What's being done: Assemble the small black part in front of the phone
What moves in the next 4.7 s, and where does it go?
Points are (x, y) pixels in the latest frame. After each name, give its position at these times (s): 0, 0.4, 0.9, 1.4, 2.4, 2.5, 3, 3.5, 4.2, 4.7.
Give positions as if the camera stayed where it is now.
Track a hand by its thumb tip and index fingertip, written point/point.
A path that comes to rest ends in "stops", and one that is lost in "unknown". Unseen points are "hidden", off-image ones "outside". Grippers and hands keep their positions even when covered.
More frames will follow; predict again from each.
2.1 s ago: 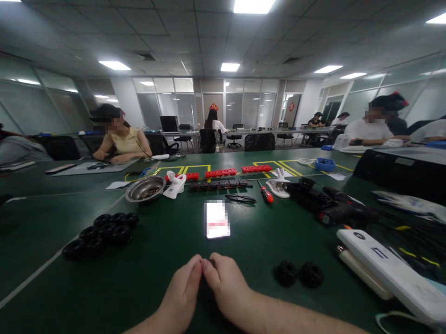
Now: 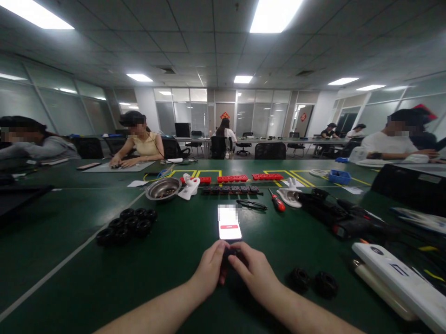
small black toy wheel: (229, 254) (226, 253) (229, 249) (227, 249) stops
left hand: (225, 242)/(231, 252) (221, 237)/(229, 248) (227, 239)/(231, 250) (232, 250)/(229, 248) (236, 256)/(233, 245) (234, 252)/(232, 245) (231, 248)/(232, 246) (229, 244)/(230, 244) (233, 249)/(232, 243) (232, 250)/(231, 242)
right hand: (231, 258)/(228, 251) (233, 254)/(232, 250) (232, 254)/(234, 248) (232, 252)/(233, 256) (236, 246)/(235, 244) (234, 248)/(234, 250) (233, 250)/(231, 248) (234, 250)/(232, 245) (237, 245)/(235, 248) (238, 242)/(237, 256)

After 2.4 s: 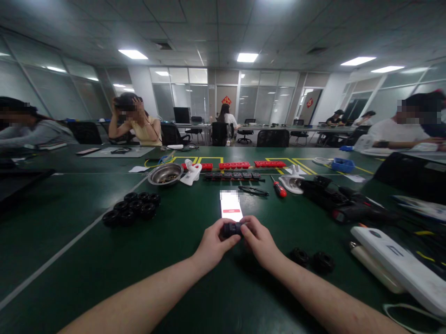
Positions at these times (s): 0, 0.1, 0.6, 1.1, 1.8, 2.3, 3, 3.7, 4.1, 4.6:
left hand: (240, 236)/(237, 226) (238, 233)/(235, 226) (235, 229)/(235, 228) (233, 225)/(233, 225) (236, 230)/(236, 224) (235, 231)/(234, 223) (232, 224)/(235, 229) (230, 222)/(229, 221) (231, 223)/(231, 223) (234, 225)/(233, 223)
right hand: (240, 227)/(238, 226) (237, 229)/(237, 231) (236, 231)/(234, 230) (238, 231)/(236, 227) (240, 226)/(238, 229) (241, 224)/(240, 236) (237, 240)/(235, 226) (239, 228)/(240, 227) (239, 233)/(240, 231) (242, 230)/(241, 217)

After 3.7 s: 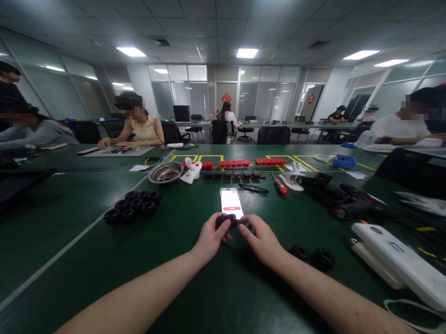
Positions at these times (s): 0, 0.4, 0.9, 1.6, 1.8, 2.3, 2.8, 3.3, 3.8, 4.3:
left hand: (230, 219)/(230, 219) (231, 220)/(231, 221) (234, 223)/(233, 221) (237, 231)/(236, 224) (233, 223)/(234, 223) (233, 223)/(233, 224) (232, 222)/(233, 222) (231, 220)/(232, 222) (233, 222)/(234, 224) (231, 219)/(232, 224)
right hand: (240, 225)/(240, 225) (239, 231)/(240, 228) (242, 227)/(241, 214) (239, 230)/(237, 228) (237, 237)/(236, 216) (238, 236)/(237, 219) (238, 233)/(236, 222) (236, 237)/(236, 217) (237, 235)/(235, 219) (238, 232)/(236, 227)

